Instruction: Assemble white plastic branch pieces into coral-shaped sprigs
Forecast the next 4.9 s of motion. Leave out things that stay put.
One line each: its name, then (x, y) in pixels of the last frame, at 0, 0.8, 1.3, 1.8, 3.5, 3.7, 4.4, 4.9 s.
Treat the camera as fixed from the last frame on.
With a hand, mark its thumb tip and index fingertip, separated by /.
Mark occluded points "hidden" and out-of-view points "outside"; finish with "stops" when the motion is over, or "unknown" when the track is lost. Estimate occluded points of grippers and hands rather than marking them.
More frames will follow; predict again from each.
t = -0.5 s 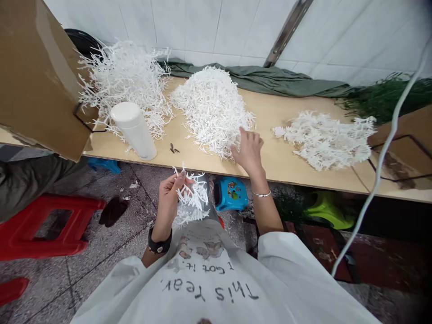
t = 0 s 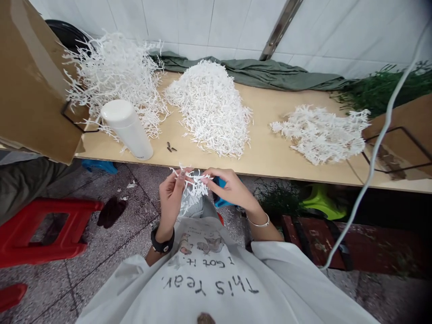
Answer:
white plastic branch sprig: (192, 186) (186, 185) (195, 200) (175, 190) (171, 203) (175, 193) (179, 184) (190, 188)
left hand: (183, 174)/(191, 173) (191, 181)/(192, 190) (202, 199)/(201, 206) (186, 185)/(181, 194) (178, 196)/(176, 208) (183, 189)/(182, 199) (173, 171)/(187, 172) (201, 185)/(200, 185)
right hand: (204, 182)/(202, 181) (200, 190)/(211, 196) (216, 177)/(227, 197) (225, 133)/(228, 129) (388, 115)/(342, 136) (265, 120)/(255, 125) (183, 185)/(195, 181) (199, 174)/(194, 173)

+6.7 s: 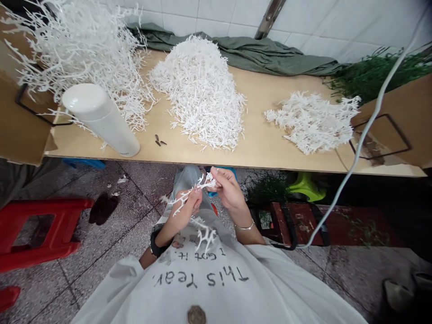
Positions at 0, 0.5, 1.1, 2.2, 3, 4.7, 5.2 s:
white plastic branch sprig: (197, 191) (204, 198) (180, 202) (181, 185) (189, 185) hidden (191, 194)
left hand: (198, 187)/(193, 207) (204, 194)/(199, 215) (175, 196)/(178, 219) (172, 172)/(183, 194) (173, 168)/(182, 192) unknown
right hand: (211, 169)/(220, 186) (228, 164)/(243, 179) (326, 117)/(309, 146) (190, 178)/(201, 190) (218, 140)/(219, 137) (195, 178)/(182, 183) (208, 164)/(201, 175)

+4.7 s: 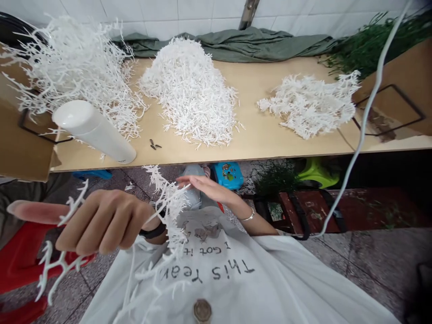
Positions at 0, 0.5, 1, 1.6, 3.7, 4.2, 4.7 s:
white plastic branch sprig: hidden (185, 193) (198, 177) (190, 179) (173, 225) (174, 190) (179, 192)
small white plastic tip piece: hidden hidden hidden hidden hidden (226, 77) (202, 114)
right hand: (188, 178)/(178, 183) (197, 162)/(194, 173) (204, 158)/(203, 172) (193, 175)/(194, 171) unknown

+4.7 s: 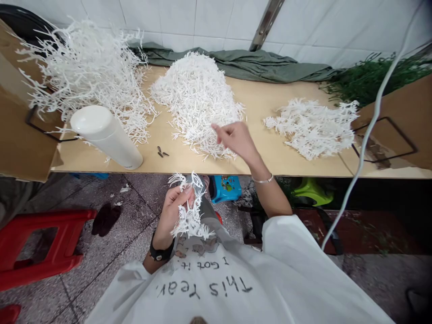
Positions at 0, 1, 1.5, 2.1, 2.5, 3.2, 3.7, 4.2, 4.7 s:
white plastic branch sprig: (190, 207) (190, 212) (185, 200) (149, 222) (184, 204) (189, 208) (202, 220) (192, 237) (185, 205)
left hand: (190, 186)/(189, 206) (184, 192)/(188, 204) (182, 191)/(188, 195) (143, 207)/(155, 211) (170, 190)/(177, 186) (190, 200)/(185, 200) (211, 219)/(205, 228) (177, 219)/(176, 219) (187, 197)/(189, 206)
right hand: (213, 127)/(220, 146) (223, 136)/(225, 128) (200, 195)/(196, 196) (382, 141)/(353, 156) (223, 130)/(226, 120) (196, 203)/(203, 209) (202, 204)/(213, 216) (265, 169)/(262, 197) (214, 136)/(212, 132)

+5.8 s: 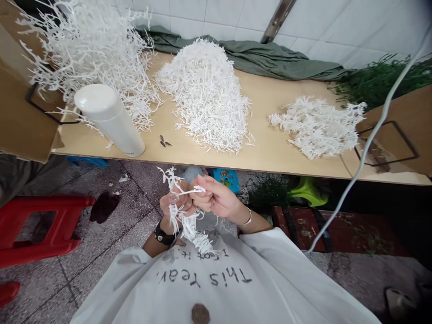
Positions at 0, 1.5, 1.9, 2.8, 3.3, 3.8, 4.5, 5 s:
white plastic branch sprig: (185, 212) (182, 189) (188, 210) (158, 226) (184, 205) (188, 194) (184, 188) (185, 189)
left hand: (182, 193)/(170, 204) (192, 183)/(192, 192) (172, 173)/(179, 192) (154, 187)/(158, 206) (134, 168)/(157, 189) (175, 162)/(176, 185) (174, 168)/(180, 187) (176, 166)/(179, 186)
right hand: (199, 176)/(209, 194) (199, 167)/(193, 174) (195, 170)/(207, 186) unknown

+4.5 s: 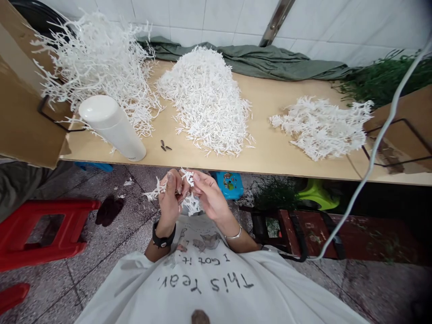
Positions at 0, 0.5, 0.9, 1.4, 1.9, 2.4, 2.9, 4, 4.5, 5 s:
white plastic branch sprig: (182, 192) (183, 193) (179, 188) (188, 205) (185, 216) (186, 203) (184, 216) (190, 186) (187, 181) (196, 193)
left hand: (171, 172)/(179, 190) (173, 170)/(177, 190) (180, 174)/(184, 191) (176, 168)/(173, 194) (149, 168)/(156, 194) (153, 169)/(159, 198) (177, 175)/(166, 201) (160, 175)/(190, 162) (194, 187)/(194, 182) (200, 202)/(189, 215)
right hand: (192, 176)/(186, 180) (191, 175)/(183, 175) (196, 181)/(192, 180) (198, 174)/(207, 193) (286, 157)/(256, 180) (220, 131)/(218, 128) (221, 175)/(231, 191) (193, 175)/(193, 175) (203, 171)/(198, 182) (206, 187)/(224, 198)

